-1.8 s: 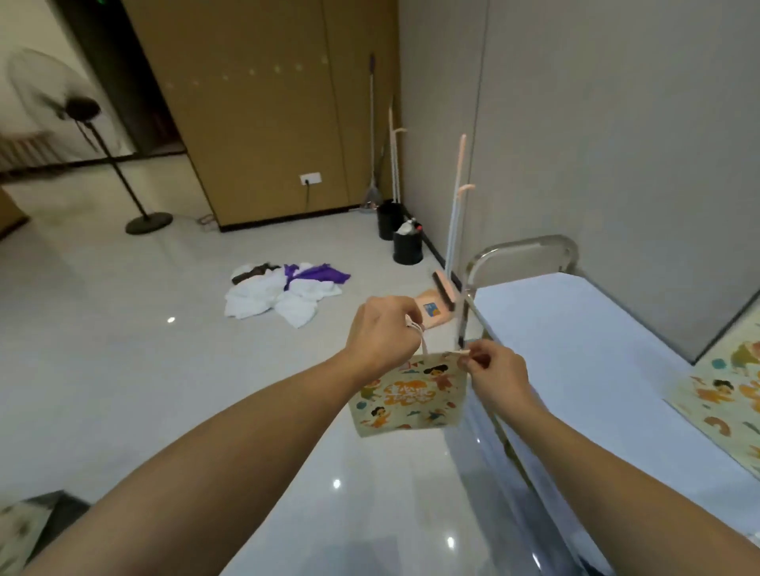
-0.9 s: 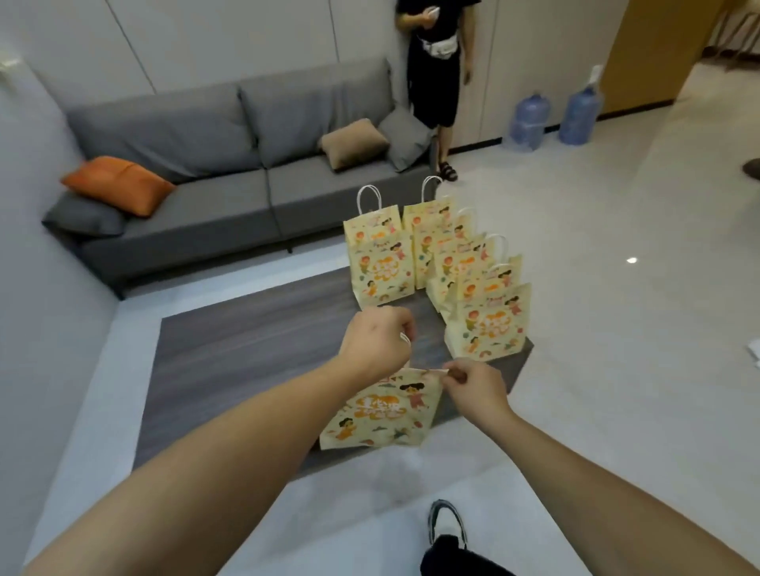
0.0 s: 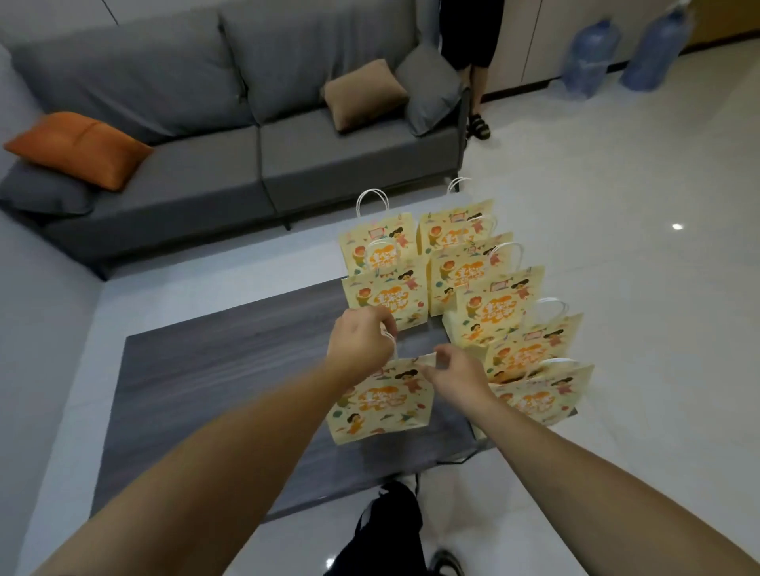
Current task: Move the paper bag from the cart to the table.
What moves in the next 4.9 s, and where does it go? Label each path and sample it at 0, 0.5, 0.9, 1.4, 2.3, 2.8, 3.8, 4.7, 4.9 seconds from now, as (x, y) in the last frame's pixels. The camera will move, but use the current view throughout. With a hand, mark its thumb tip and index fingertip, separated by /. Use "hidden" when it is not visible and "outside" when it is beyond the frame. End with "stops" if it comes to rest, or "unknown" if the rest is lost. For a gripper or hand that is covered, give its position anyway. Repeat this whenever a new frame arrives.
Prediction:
yellow cartoon-print paper bag: (382, 400) (421, 334) (427, 339) hidden hidden hidden hidden hidden hidden
left hand: (376, 338)/(396, 335) (402, 293)/(409, 288) (439, 279)/(439, 269) (698, 306)/(700, 284) unknown
right hand: (418, 361)/(436, 349) (424, 316)/(437, 302) (436, 312)/(450, 305) (673, 337)/(698, 321) unknown

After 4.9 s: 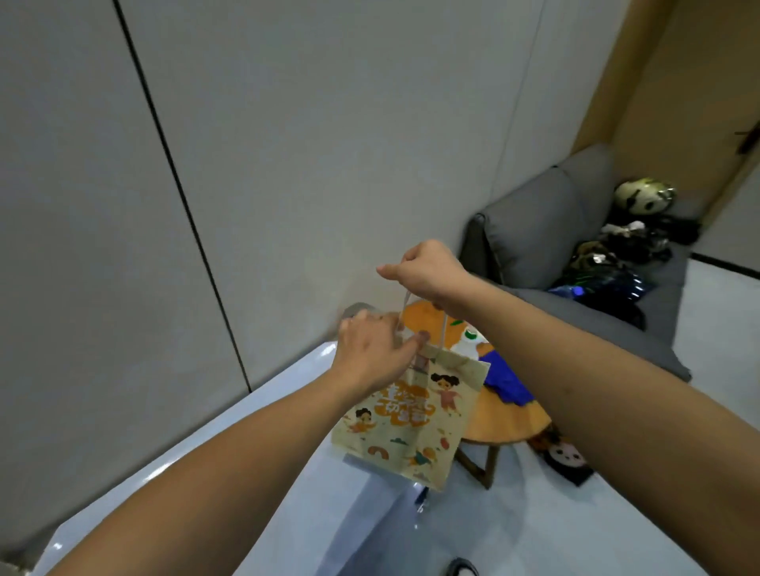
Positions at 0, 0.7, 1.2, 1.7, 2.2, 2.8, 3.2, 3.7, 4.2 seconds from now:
yellow cartoon-print paper bag: (406, 411) outside outside outside outside outside outside outside outside
left hand: (426, 325)/(402, 329) outside outside unknown
right hand: (378, 267)/(413, 275) outside outside unknown

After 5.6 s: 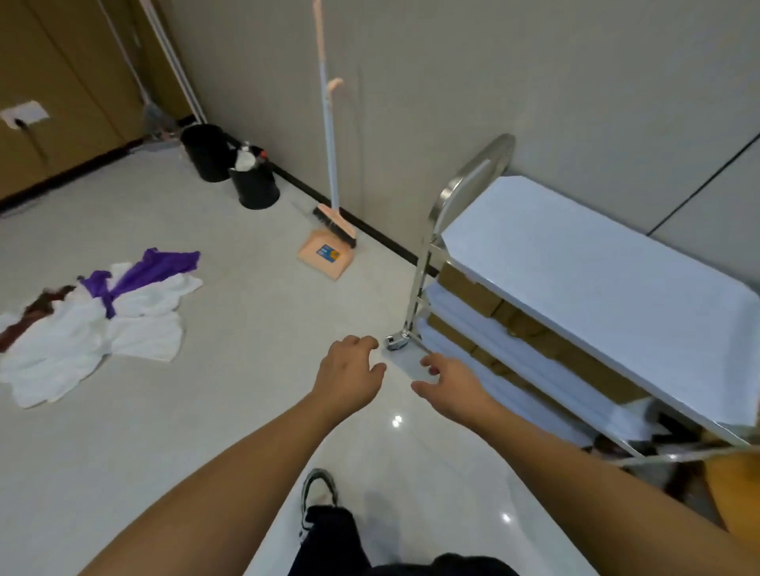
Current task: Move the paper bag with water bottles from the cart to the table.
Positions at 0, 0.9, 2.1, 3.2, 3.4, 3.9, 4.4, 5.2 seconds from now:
brown paper bag with water bottles: (467, 291) (467, 291) (466, 289) (464, 304) (457, 309) (440, 329) (489, 423) hidden
left hand: (381, 361)/(373, 340) (424, 316)/(420, 309) (452, 275)/(445, 269) (436, 288)/(433, 286) (427, 292)/(426, 292) (445, 307)/(440, 311) (514, 369)/(507, 371) unknown
right hand: (411, 383)/(423, 361) (447, 320)/(463, 313) (465, 311)/(473, 306) (455, 313)/(455, 315) (443, 321)/(439, 321) (469, 311)/(468, 311) (550, 388)/(548, 392) unknown

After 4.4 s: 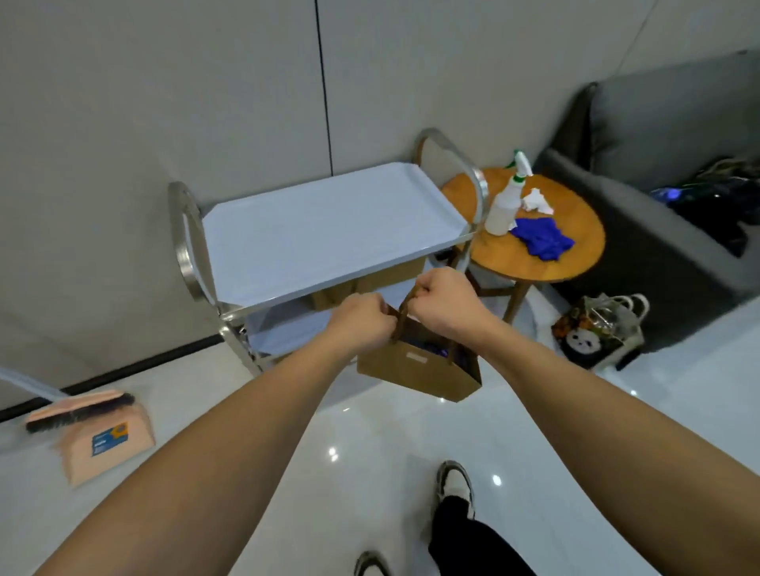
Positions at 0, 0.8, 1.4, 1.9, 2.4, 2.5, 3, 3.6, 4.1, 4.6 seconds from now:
brown paper bag with water bottles: (419, 362) outside outside outside outside hidden hidden hidden hidden hidden
left hand: (392, 320)/(389, 325) outside outside outside outside outside outside unknown
right hand: (422, 305)/(426, 308) outside outside outside unknown

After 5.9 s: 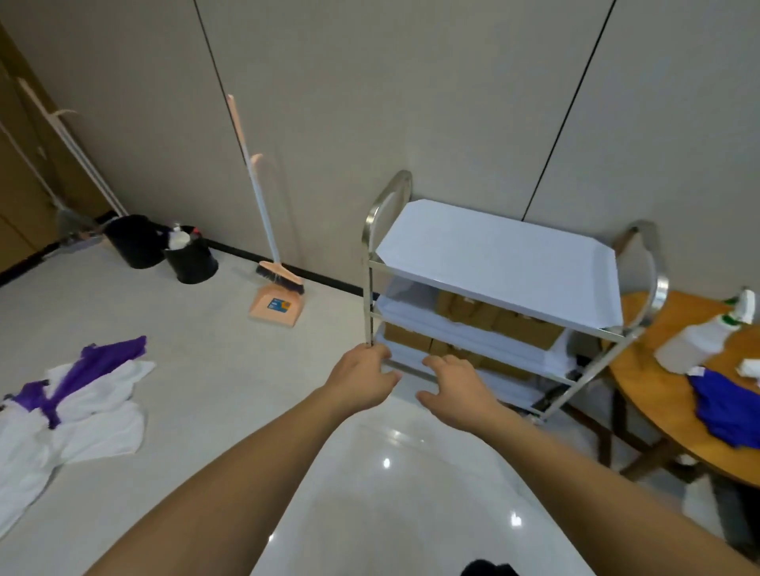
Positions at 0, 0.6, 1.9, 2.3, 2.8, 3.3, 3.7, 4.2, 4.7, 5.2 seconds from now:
brown paper bag with water bottles: (468, 311) (468, 311) (464, 312) (464, 320) (464, 325) (465, 327) (469, 326) (479, 337) (538, 405) outside
left hand: (398, 370)/(392, 353) (446, 326)/(436, 316) (442, 307)/(432, 308) (436, 318)/(434, 309) (431, 326)/(438, 320) (438, 335)/(440, 331) (437, 336)/(443, 333) (450, 337)/(445, 340) (546, 367)/(534, 363) outside
right hand: (418, 390)/(424, 357) (464, 341)/(473, 324) (451, 347)/(452, 349) (462, 330)/(464, 333) (459, 328)/(461, 321) (447, 332)/(453, 335) (448, 337)/(450, 344) (479, 329)/(476, 328) (585, 358)/(584, 386) unknown

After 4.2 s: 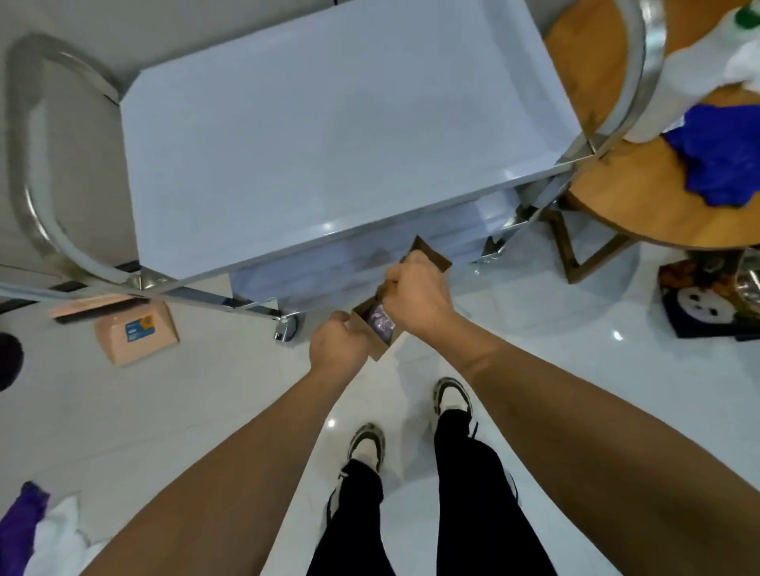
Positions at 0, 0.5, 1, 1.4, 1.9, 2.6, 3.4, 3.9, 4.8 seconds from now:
brown paper bag with water bottles: (398, 303) (580, 494) hidden hidden hidden outside outside hidden hidden
left hand: (358, 324)/(353, 327) (551, 389)/(524, 384) unknown
right hand: (390, 291)/(385, 289) (666, 427)/(684, 487) unknown

